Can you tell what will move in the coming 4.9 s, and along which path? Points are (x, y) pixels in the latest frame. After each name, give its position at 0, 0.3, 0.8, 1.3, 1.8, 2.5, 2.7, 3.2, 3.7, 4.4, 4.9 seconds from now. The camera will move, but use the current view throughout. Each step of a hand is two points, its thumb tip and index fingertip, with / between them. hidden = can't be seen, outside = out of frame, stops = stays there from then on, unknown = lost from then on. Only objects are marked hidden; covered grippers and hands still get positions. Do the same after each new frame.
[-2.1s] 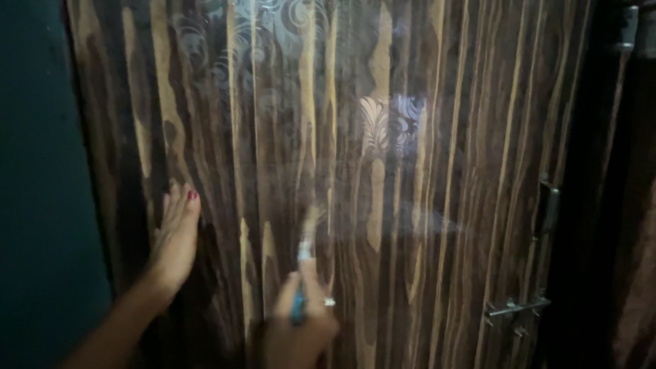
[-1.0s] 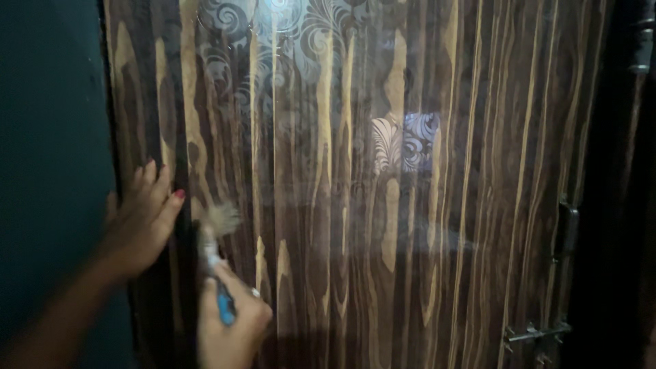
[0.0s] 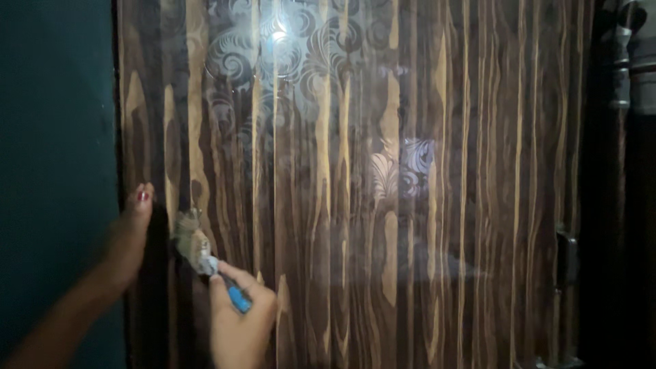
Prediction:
paintbrush with blue handle: (209, 263) (327, 235) (200, 223) (385, 220) (572, 257) outside outside outside outside outside outside
left hand: (134, 188)/(143, 183) (134, 184)/(142, 181) (144, 174)/(150, 174) (279, 240)/(264, 190) (518, 281)/(509, 233) outside outside outside outside outside outside
right hand: (217, 277)/(223, 259) (319, 249)/(328, 234) (205, 240)/(206, 227) (389, 219)/(394, 211) (570, 250)/(565, 245) outside outside outside outside outside outside

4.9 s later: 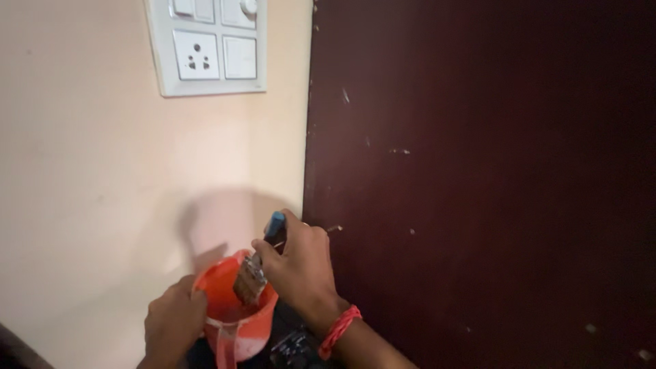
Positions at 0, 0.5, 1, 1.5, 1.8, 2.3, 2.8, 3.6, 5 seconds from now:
paintbrush with blue handle: (260, 261) (261, 237) (84, 124) hidden hidden hidden hidden hidden hidden
orange plastic mug: (236, 310) (213, 314) (213, 314) hidden hidden hidden hidden hidden hidden
left hand: (200, 286)/(200, 277) (231, 274)/(223, 232) (166, 185)/(107, 90) unknown
right hand: (257, 242)/(269, 240) (247, 235)/(261, 231) (41, 129)/(84, 119) unknown

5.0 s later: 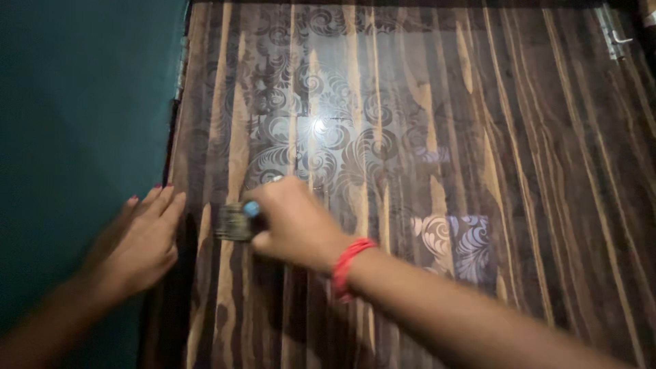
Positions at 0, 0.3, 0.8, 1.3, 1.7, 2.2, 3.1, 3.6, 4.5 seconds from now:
paintbrush with blue handle: (242, 217) (264, 212) (211, 253) (304, 229) (331, 212) (399, 221) (497, 234) (557, 212) (592, 234)
left hand: (173, 243)/(177, 194) (177, 252)/(180, 196) (176, 239)/(188, 189) (227, 254)/(246, 196) (257, 246)/(272, 201) (314, 243)/(323, 203) (371, 245)/(389, 198) (372, 254)/(386, 207) (426, 257)/(441, 200)
right hand: (261, 232)/(255, 219) (284, 245)/(285, 215) (226, 277)/(210, 251) (311, 255)/(312, 234) (339, 221)/(331, 205) (407, 243)/(410, 227) (487, 235)/(482, 217) (557, 213)/(554, 200) (607, 228)/(600, 220)

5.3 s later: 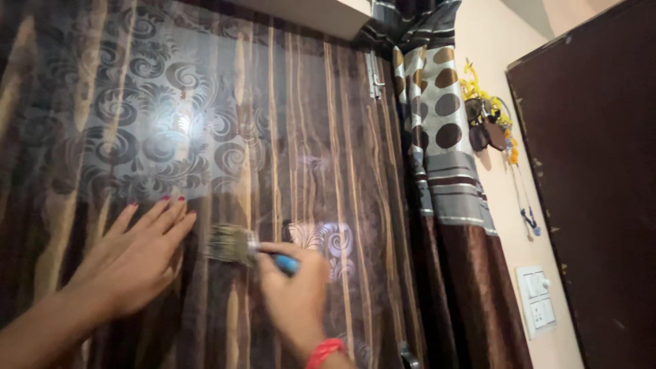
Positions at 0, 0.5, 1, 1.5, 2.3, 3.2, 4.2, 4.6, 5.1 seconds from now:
paintbrush with blue handle: (254, 250) (276, 256) (358, 237) (318, 230) (358, 232) (388, 233) (394, 235) (452, 232) (418, 205)
left hand: (171, 256)/(186, 210) (180, 262)/(205, 212) (215, 263)/(237, 215) (223, 248)/(243, 204) (288, 251)/(302, 202) (297, 251)/(311, 205) (318, 246)/(327, 209) (312, 247)/(327, 211) (320, 237)/(332, 196)
right hand: (260, 253)/(261, 244) (263, 260)/(265, 247) (365, 234)/(365, 227) (320, 228)/(319, 224) (359, 231)/(353, 224) (390, 235)/(387, 226) (398, 236)/(390, 231) (447, 231)/(445, 224) (426, 198)/(424, 193)

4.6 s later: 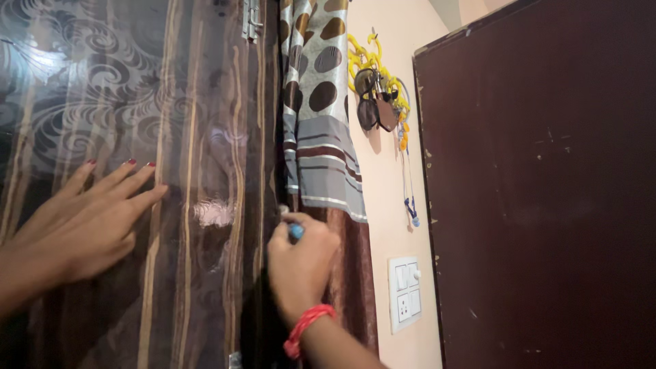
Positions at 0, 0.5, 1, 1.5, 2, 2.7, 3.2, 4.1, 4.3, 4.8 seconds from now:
paintbrush with blue handle: (290, 225) (245, 189) (237, 173) (252, 155) (131, 118) (233, 113) (213, 109) (127, 99) (169, 99) outside
left hand: (114, 231)/(154, 187) (139, 219)/(167, 169) (123, 207)/(151, 160) (75, 180)/(104, 129) (73, 168)/(89, 112) (57, 138)/(77, 90) (43, 121)/(70, 66) outside outside outside
right hand: (283, 225)/(286, 215) (255, 182)/(257, 176) (238, 175)/(240, 167) (262, 152)/(265, 147) (129, 111)/(134, 106) (232, 108)/(238, 101) (235, 102)/(235, 100) (145, 90)/(151, 86) (161, 90)/(172, 87) outside

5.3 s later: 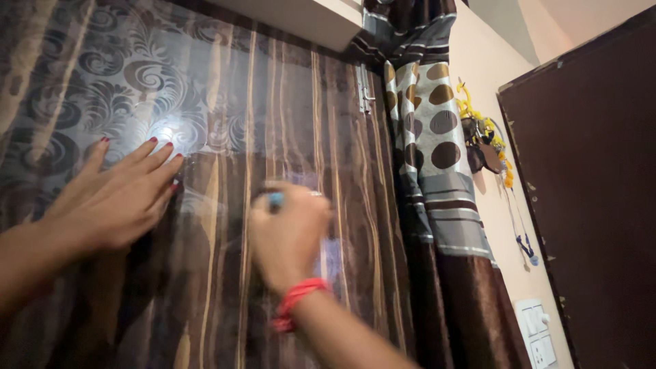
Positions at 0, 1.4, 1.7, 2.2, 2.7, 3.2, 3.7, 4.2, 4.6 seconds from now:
paintbrush with blue handle: (274, 198) (253, 224) (254, 231) (124, 192) outside (104, 187) outside outside outside
left hand: (171, 189)/(178, 153) (84, 225)/(114, 170) (73, 197)/(92, 160) outside/(29, 146) outside outside outside outside outside
right hand: (268, 196)/(273, 183) (271, 215)/(272, 207) (251, 226)/(260, 214) (153, 187)/(155, 181) outside (119, 177)/(127, 171) outside outside outside

